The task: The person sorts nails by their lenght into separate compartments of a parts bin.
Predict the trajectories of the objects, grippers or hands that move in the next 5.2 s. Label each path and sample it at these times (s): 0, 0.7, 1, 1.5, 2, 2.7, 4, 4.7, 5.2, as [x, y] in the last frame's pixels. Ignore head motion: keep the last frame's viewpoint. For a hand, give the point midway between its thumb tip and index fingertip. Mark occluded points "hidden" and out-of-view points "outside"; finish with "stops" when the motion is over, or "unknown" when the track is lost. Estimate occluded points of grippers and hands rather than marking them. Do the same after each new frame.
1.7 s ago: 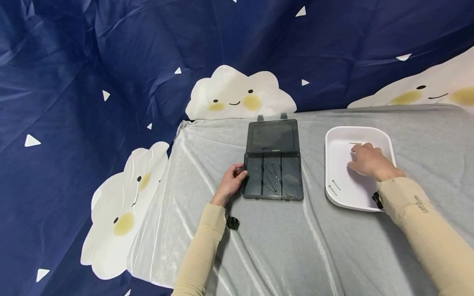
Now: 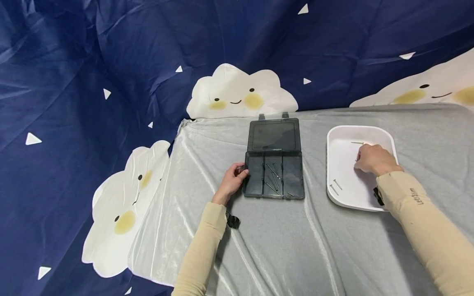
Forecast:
short metal nail: hidden hidden hidden [343, 146] [330, 145] [304, 161] hidden hidden [286, 169]
right hand: [365, 164] [357, 159] [356, 154] [349, 146] [336, 146] [313, 161] [304, 174] [302, 174] [301, 168]

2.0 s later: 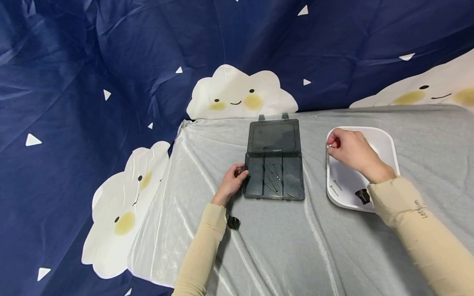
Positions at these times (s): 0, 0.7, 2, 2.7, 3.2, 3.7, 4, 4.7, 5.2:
short metal nail: [330, 146] [304, 162] hidden hidden [286, 169] stops
right hand: [336, 147] [313, 162] [304, 175] [302, 175] [301, 169] [328, 142] [343, 152] [342, 180] [342, 181]

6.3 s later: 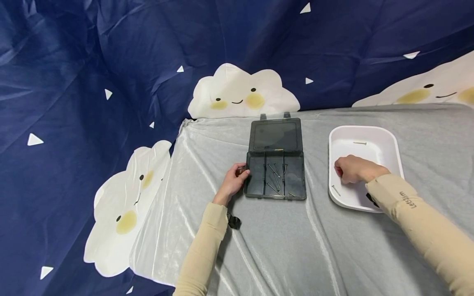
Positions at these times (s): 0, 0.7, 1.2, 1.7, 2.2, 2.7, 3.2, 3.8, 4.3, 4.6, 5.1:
short metal nail: hidden hidden hidden hidden hidden [348, 143] [336, 143] [311, 155] [299, 168] [297, 173] [289, 185]
right hand: [350, 178] [349, 179] [351, 175] [354, 164] [354, 154] [352, 144] [342, 145] [318, 157] [305, 171] stops

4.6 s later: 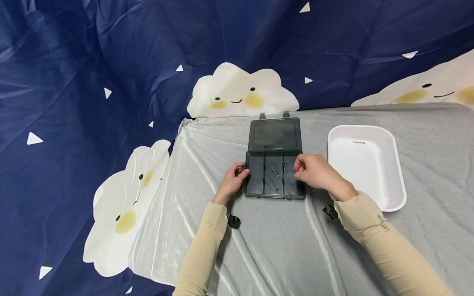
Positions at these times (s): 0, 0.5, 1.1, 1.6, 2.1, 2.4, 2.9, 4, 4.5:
short metal nail: [296, 172] [288, 184] stops
short metal nail: [335, 190] [335, 190] [335, 190] hidden hidden hidden hidden [330, 159] [311, 162]
right hand: [303, 173] [305, 170] [332, 164] [341, 182] [340, 185] [340, 186] [341, 188] [336, 161] [317, 162]

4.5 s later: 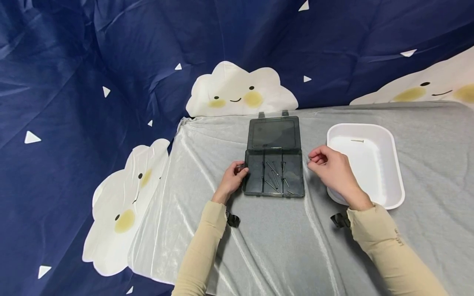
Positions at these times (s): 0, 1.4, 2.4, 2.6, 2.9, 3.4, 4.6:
short metal nail: [310, 160] [299, 169] stops
right hand: [316, 160] [304, 170] [351, 136] [358, 136] [358, 141] [359, 145] [358, 161]

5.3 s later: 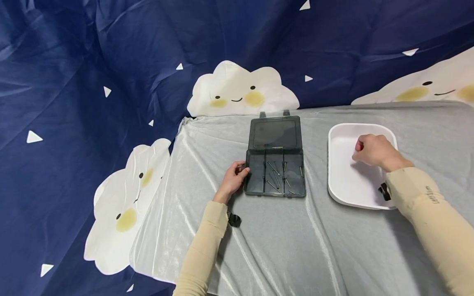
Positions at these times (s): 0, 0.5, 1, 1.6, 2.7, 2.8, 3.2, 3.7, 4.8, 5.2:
short brassy metal nail: hidden hidden [348, 137] [330, 140] [298, 173] stops
left hand: [253, 165] [253, 165] [253, 165] [253, 165] [253, 165] [253, 165] [253, 166] [248, 150] [253, 147] [253, 144]
right hand: [363, 154] [360, 146] [353, 137] [335, 142] [303, 175] [302, 176] [302, 179] [305, 155] [309, 145] [309, 144]

